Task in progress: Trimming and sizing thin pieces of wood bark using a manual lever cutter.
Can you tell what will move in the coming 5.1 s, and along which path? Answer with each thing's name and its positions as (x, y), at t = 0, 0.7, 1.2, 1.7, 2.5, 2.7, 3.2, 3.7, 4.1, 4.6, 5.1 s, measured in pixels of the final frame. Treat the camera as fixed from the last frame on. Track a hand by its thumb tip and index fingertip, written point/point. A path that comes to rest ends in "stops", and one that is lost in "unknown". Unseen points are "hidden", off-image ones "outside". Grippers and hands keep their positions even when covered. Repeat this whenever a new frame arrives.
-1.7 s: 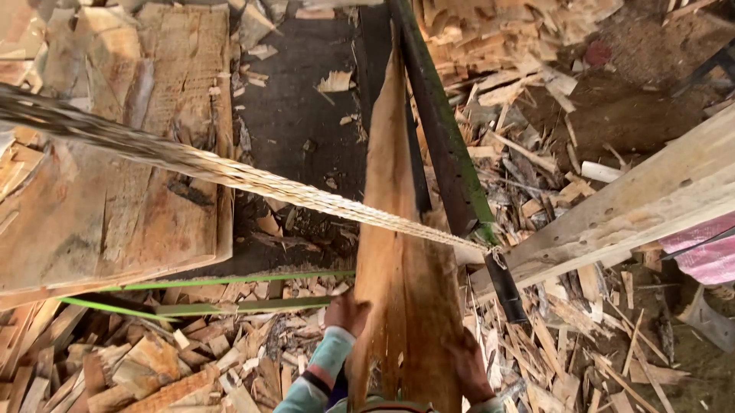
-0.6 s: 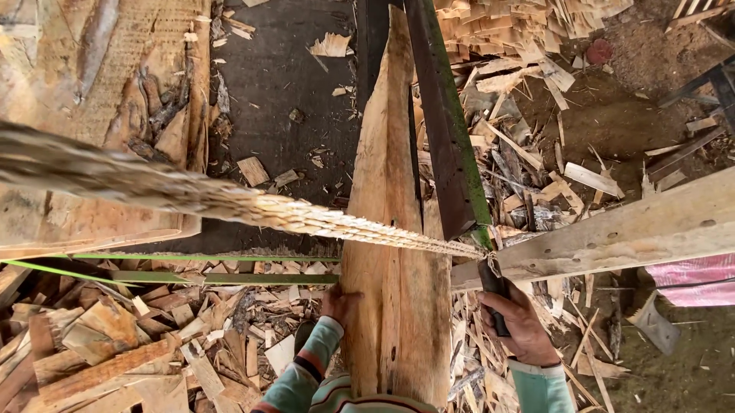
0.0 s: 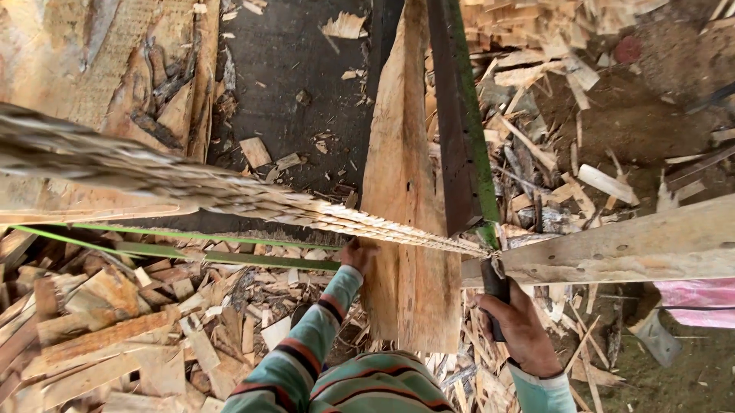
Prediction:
tapered brown wood veneer piece: (405, 184) (405, 147) (397, 139) (397, 145) (387, 141) (384, 157) (376, 175) (369, 169) (362, 157) (365, 162) (377, 226)
green cutter lever blade with black handle: (462, 126) (461, 124) (456, 131) (448, 136) (451, 140) (464, 147) (453, 129) stops
narrow wood offcut strip: hidden hidden hidden hidden hidden hidden (415, 286) (451, 305) (459, 287) hidden hidden
left hand: (376, 246)/(374, 239) (382, 193)/(370, 187) (380, 187)/(368, 184) (378, 182)/(367, 176) (371, 187)/(358, 178) (366, 211)/(356, 201) (366, 240)/(346, 217) (384, 247)/(373, 228) (401, 258)/(370, 224) (393, 234)/(389, 215) (353, 244)/(355, 246)
right hand: (482, 296)/(480, 291) (471, 280)/(485, 274) (478, 280)/(488, 281) (463, 288)/(471, 285) (457, 286)/(465, 283) (485, 284)/(480, 291) (416, 317)/(416, 302) (446, 346)/(447, 338) (429, 317)/(446, 301) (370, 318)/(376, 293) (385, 299)/(404, 273)

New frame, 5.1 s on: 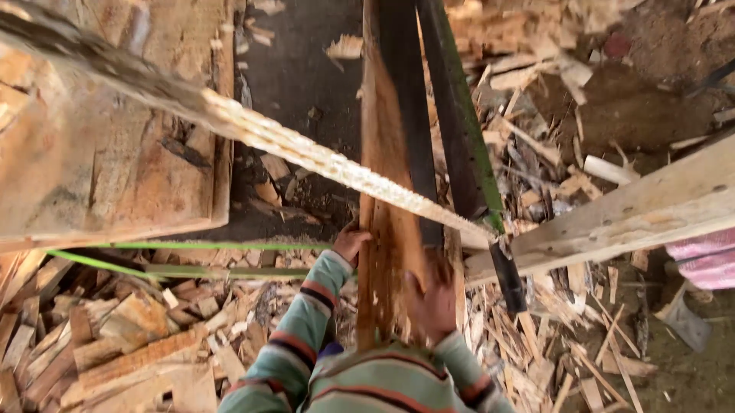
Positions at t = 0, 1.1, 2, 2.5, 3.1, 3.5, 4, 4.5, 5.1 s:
tapered brown wood veneer piece: (390, 212) (403, 183) (395, 172) (406, 165) (417, 153) (413, 149) (404, 147) (395, 171) (388, 157)
green cutter lever blade with black handle: (459, 126) (459, 126) (459, 126) (459, 126) (452, 115) (455, 111) (430, 123) (445, 105) (445, 105)
left hand: (368, 235)/(370, 237) (395, 257)/(399, 258) (377, 250)/(372, 243) (395, 232)/(387, 229) (412, 212)/(404, 207) (409, 210)/(399, 207) (406, 214)/(397, 205) (372, 224)/(378, 208) (373, 185)/(384, 200)
right hand: (404, 275)/(420, 250) (442, 274)/(454, 258) (438, 271)/(433, 267) (459, 249)/(458, 242) (474, 253)/(487, 231) (485, 246)/(497, 225) (450, 268)/(462, 253) (471, 248)/(459, 241) (399, 262)/(401, 246)

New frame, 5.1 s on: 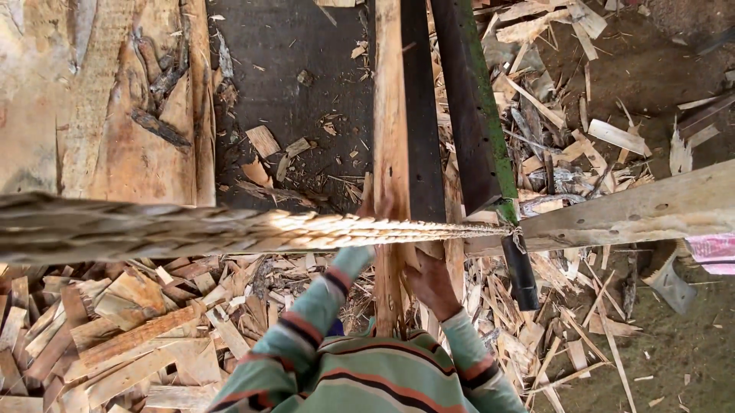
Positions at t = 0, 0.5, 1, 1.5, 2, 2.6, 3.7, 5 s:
tapered brown wood veneer piece: (392, 149) (348, 111) (264, 157) (273, 167) (284, 186) (274, 161) (240, 164) (311, 181)
green cutter lever blade with black handle: (472, 103) (472, 103) (472, 103) (472, 103) (474, 92) (461, 111) (470, 93) (453, 67)
left hand: (375, 179)/(385, 194) (349, 130)/(351, 123) (296, 191)/(300, 188) (306, 178)/(301, 177) (308, 179)/(302, 186) (315, 160)/(311, 169) (302, 178)/(308, 175) (311, 206)/(296, 199)
right hand: (404, 267)/(405, 248) (399, 254)/(390, 225) (374, 247)/(382, 215) (412, 254)/(403, 222) (542, 247)/(519, 242) (478, 256)/(488, 245) (493, 250)/(504, 250) (490, 253)/(505, 256)

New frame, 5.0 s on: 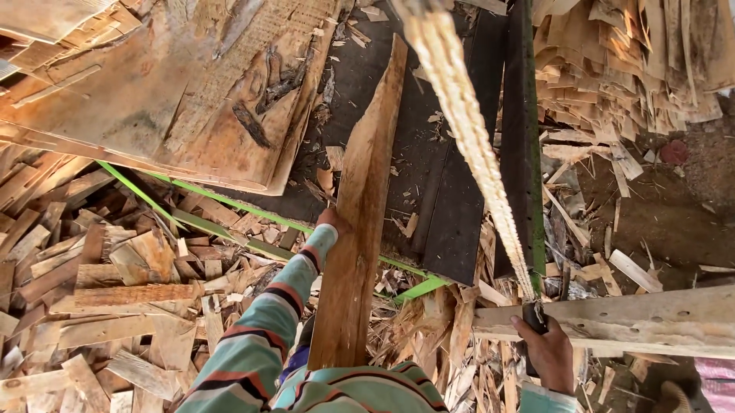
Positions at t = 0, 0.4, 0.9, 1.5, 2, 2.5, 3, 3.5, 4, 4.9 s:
tapered brown wood veneer piece: (359, 206) (326, 178) (291, 216) (268, 191) (446, 158) (457, 202) (460, 205) (465, 200) stops
green cutter lever blade with black handle: (520, 149) (516, 156) (532, 172) (532, 172) (532, 172) (532, 172) (532, 172) (537, 185) (529, 185) (518, 193)
left hand: (353, 228)/(340, 218) (304, 197)/(299, 188) (286, 237)/(296, 226) (88, 137)/(59, 62) (414, 282)/(409, 279) (427, 265)/(420, 260) (414, 296)/(407, 292) (435, 279)/(431, 277) (434, 274)/(428, 273) (441, 265)/(432, 264)
right hand: (517, 320)/(528, 329) (516, 323)/(536, 328) (389, 266)/(414, 232) (382, 241)/(388, 228) (432, 230)/(437, 220) (451, 280)/(448, 271) (442, 289)/(459, 286) (536, 326)/(536, 319) (530, 321)/(534, 310) (507, 317)/(511, 312)

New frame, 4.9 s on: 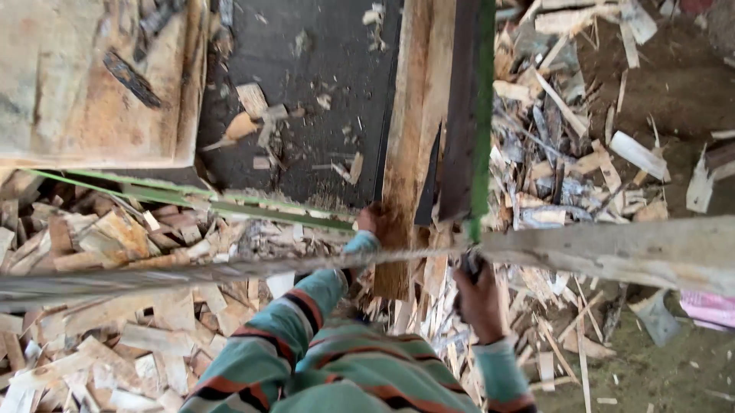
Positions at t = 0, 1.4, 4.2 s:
tapered brown wood veneer piece: (411, 126) (394, 127) hidden
green cutter lever blade with black handle: (467, 115) (468, 95) (363, 8)
left hand: (394, 207)/(385, 206) (360, 233)/(353, 230) (141, 174)/(143, 173)

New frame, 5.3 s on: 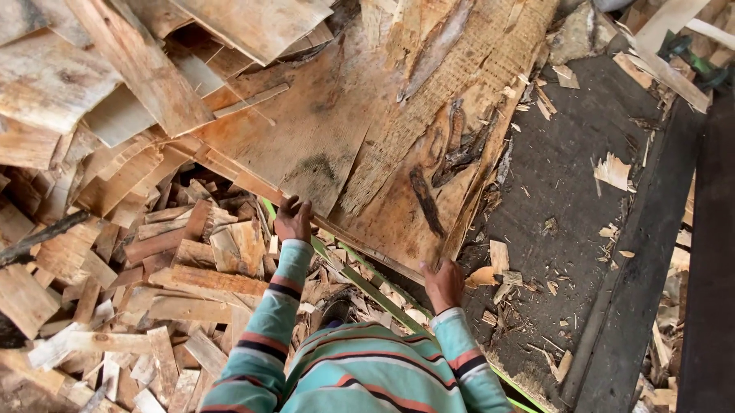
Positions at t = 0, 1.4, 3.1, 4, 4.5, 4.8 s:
pale ragged wood veneer sheet: (442, 80) (471, 61) (369, 284) (499, 275) (560, 379) (591, 391)
left hand: (307, 201)/(297, 198) (376, 181)/(371, 186) (470, 361)/(458, 355) (524, 202)/(508, 192) (495, 322)/(479, 305) (447, 411)/(447, 398)
right hand: (420, 265)/(442, 261) (421, 282)/(431, 274) unknown

